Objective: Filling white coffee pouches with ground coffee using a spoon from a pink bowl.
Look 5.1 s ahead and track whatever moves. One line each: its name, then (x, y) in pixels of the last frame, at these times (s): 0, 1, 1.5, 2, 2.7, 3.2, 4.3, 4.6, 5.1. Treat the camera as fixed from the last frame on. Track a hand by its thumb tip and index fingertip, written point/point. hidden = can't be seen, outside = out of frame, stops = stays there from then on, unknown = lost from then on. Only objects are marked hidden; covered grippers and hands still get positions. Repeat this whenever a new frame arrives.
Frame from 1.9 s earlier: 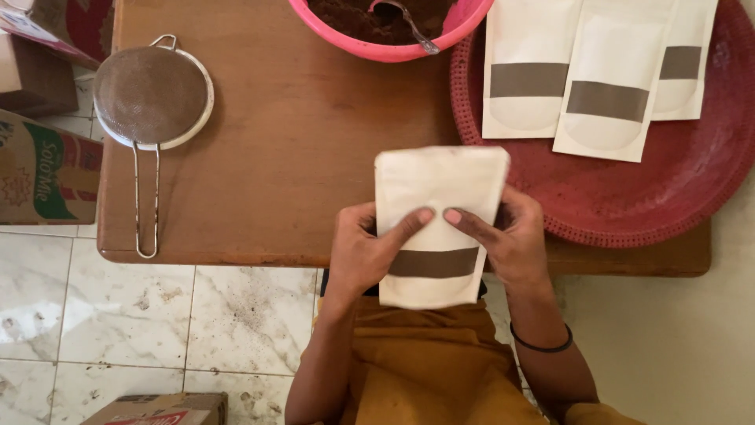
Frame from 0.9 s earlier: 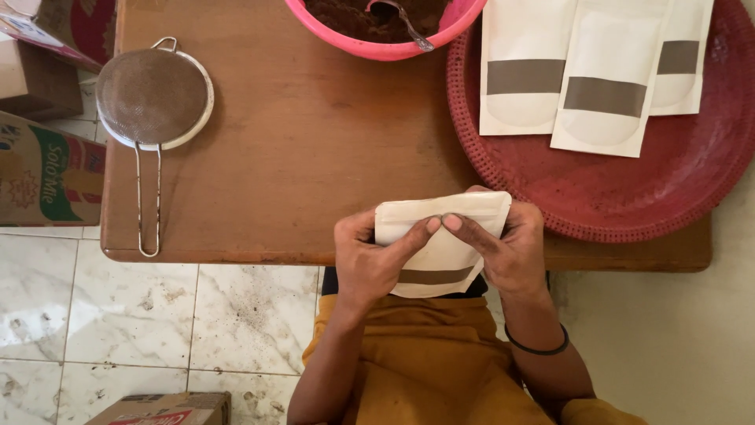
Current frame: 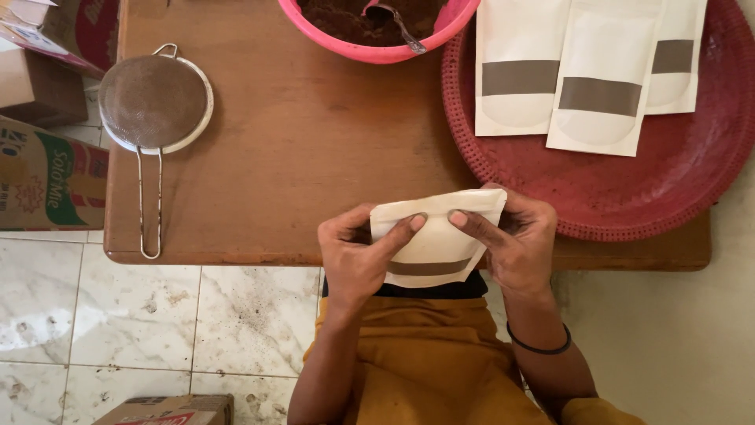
white coffee pouch with a window strip: (433, 238) (433, 229) (436, 206) (451, 199) (447, 175) (458, 154) (440, 132) (434, 135) (432, 134)
left hand: (421, 221)/(407, 218) (449, 231)/(427, 211) (451, 224)/(424, 211) (439, 202)/(427, 220) (442, 205)/(427, 202) (440, 196)/(428, 212) (427, 179)/(420, 182) (462, 272)/(436, 165) (468, 254)/(457, 216)
right hand: (453, 214)/(464, 205) (471, 200)/(481, 196) (472, 187)/(464, 197) (469, 203)/(470, 228) (463, 237)/(469, 225) (446, 228)/(464, 225) (472, 229)/(475, 216) (441, 241)/(458, 203) (451, 232)/(475, 216)

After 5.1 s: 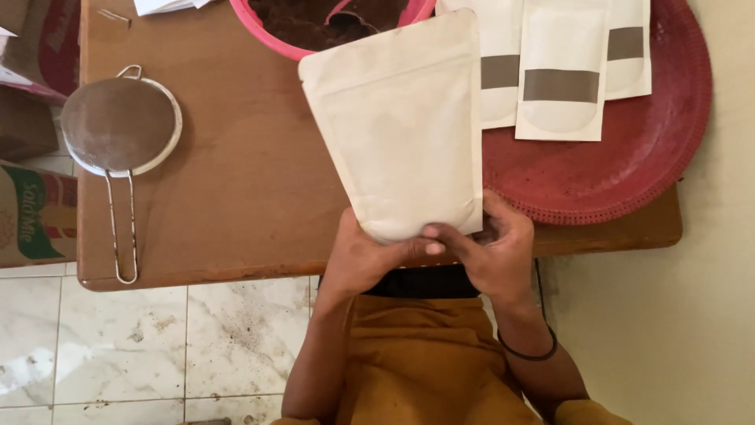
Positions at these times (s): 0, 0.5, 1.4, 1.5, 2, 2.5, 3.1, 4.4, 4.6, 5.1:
white coffee pouch with a window strip: (401, 130) (433, 145) (423, 188) (429, 199) (424, 235) (424, 244) (425, 234) (416, 238) (385, 225) (447, 229)
left hand: (446, 244)/(432, 208) (382, 189)/(410, 234) (443, 222)/(417, 221) (438, 211)/(415, 230) (425, 193)/(407, 227) (428, 198)/(411, 221) (383, 202)/(378, 200) (384, 202)/(395, 216) (325, 189)/(350, 209) (379, 117)/(398, 144)
right hand: (430, 226)/(453, 208) (427, 219)/(446, 193) (452, 207)/(456, 204) (426, 220)/(445, 192) (420, 221)/(441, 207) (419, 205)/(438, 216) (466, 192)/(472, 190) (464, 168)/(460, 191) (478, 163)/(488, 146) (448, 274)/(418, 241)

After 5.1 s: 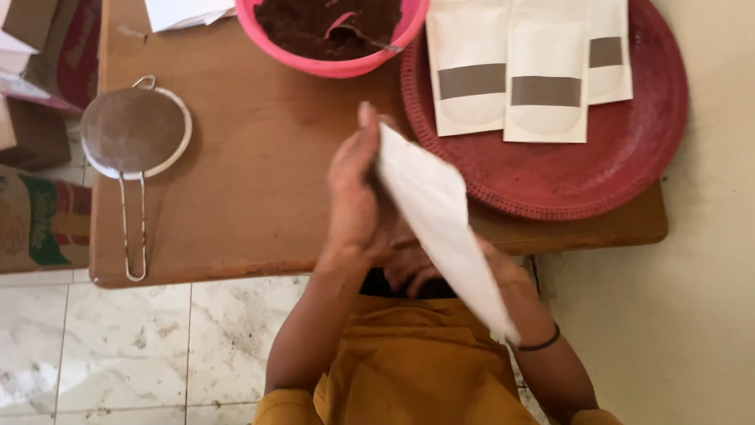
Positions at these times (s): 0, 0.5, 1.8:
white coffee pouch with a window strip: (439, 224) (560, 140) (607, 60)
left hand: (371, 117)/(390, 142) (494, 88)/(522, 93) (571, 107)/(552, 69)
right hand: (442, 271)/(414, 241) (549, 241)/(559, 213) (561, 152)/(627, 83)

